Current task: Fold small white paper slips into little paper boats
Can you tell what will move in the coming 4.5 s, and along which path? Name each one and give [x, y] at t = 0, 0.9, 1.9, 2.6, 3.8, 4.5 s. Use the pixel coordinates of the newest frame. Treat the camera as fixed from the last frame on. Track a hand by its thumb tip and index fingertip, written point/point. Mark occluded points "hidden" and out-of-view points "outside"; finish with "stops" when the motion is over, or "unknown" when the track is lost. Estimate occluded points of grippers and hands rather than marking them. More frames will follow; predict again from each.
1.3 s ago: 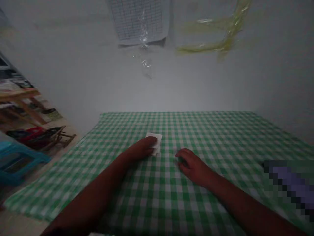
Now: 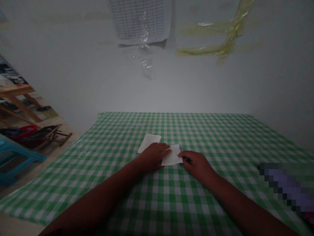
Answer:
small white printed paper slip: [171, 155] [175, 158] [179, 160] [176, 161] stops
left hand: [164, 164]/[172, 152] [163, 162]/[171, 151] [170, 178]/[176, 169] [169, 176]/[176, 173] [162, 165]/[170, 164] [161, 164]/[170, 163]
right hand: [183, 159]/[177, 157] [187, 162]/[184, 160] [188, 159]/[183, 161] [181, 162]/[178, 163] [178, 180]/[174, 167] [177, 187]/[169, 166]

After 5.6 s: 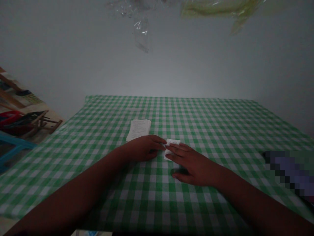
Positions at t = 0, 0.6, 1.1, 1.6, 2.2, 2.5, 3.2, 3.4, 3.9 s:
left hand: [156, 153]/[168, 151] [155, 152]/[168, 150] [157, 148]/[168, 143] [158, 148]/[168, 142] [157, 148]/[167, 143] [157, 148]/[167, 143] [161, 146]/[167, 143] [167, 151]/[167, 143] [167, 152]/[167, 144]
right hand: [174, 178]/[165, 157] [175, 178]/[165, 157] [175, 178]/[166, 157] [175, 177]/[166, 157] [174, 160]/[168, 148] [173, 160]/[168, 148] [174, 161]/[168, 148] [174, 160]/[167, 148] [174, 161]/[166, 150]

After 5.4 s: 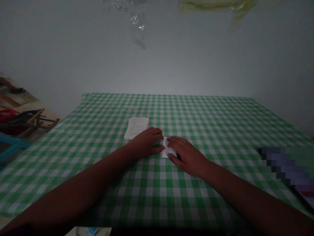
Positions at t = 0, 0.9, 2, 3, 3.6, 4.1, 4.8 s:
left hand: [163, 149]/[164, 142] [163, 150]/[164, 142] [165, 150]/[167, 147] [166, 156]/[170, 146] [166, 156]/[170, 146] [166, 156]/[169, 146] [164, 157]/[171, 150]
right hand: [169, 156]/[165, 147] [169, 159]/[166, 151] [169, 158]/[165, 152] [178, 138]/[181, 134] [179, 153]/[180, 147] [177, 154]/[182, 148] [178, 155]/[183, 153]

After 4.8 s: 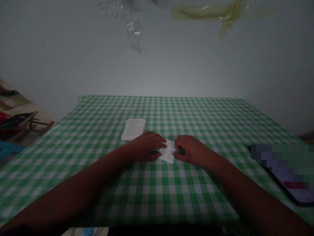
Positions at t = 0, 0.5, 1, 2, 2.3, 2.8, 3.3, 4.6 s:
left hand: [160, 156]/[167, 149] [164, 162]/[168, 150] [163, 162]/[169, 150] [163, 158]/[166, 147] [163, 158]/[166, 147] [162, 158]/[166, 147] [162, 158]/[166, 147] [160, 160]/[167, 157]
right hand: [174, 154]/[179, 152] [179, 146]/[184, 148] [176, 153]/[181, 156] [173, 159]/[181, 159] [176, 142]/[184, 145] [172, 161]/[181, 160] [176, 141]/[185, 146] [183, 145]/[178, 147]

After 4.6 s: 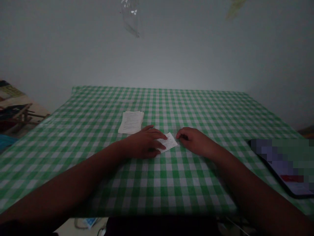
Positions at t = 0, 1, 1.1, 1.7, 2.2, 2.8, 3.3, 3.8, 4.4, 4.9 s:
left hand: [158, 154]/[165, 151] [156, 155]/[166, 151] [156, 155]/[166, 150] [159, 157]/[168, 151] [160, 158]/[168, 152] [160, 151]/[165, 143] [158, 151]/[162, 149] [159, 151]/[165, 148] stops
right hand: [181, 139]/[176, 141] [179, 142]/[178, 143] [179, 141]/[179, 144] [174, 141]/[176, 142] [178, 138]/[173, 134] [174, 138]/[172, 140] [172, 145]/[171, 147] [174, 144]/[171, 146] [173, 145]/[171, 146] [173, 153]/[170, 146]

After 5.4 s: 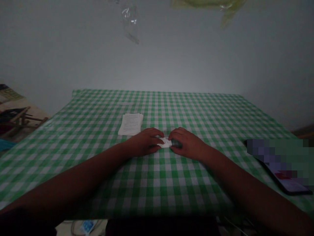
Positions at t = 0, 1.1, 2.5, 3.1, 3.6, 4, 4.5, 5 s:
small white printed paper slip: [165, 142] [165, 142] [165, 143] [166, 143] [166, 146] [166, 148] stops
left hand: [160, 149]/[165, 145] [158, 150]/[164, 148] [161, 150]/[164, 148] [161, 150]/[166, 150] [157, 147]/[164, 150] [163, 154]/[164, 153] [162, 154]/[165, 152] [159, 154]/[165, 151]
right hand: [172, 148]/[168, 143] [173, 147]/[172, 148] [173, 147]/[172, 148] [173, 143]/[169, 141] [170, 151]/[174, 149] [170, 151]/[173, 153] [170, 157]/[165, 146] [170, 157]/[164, 151]

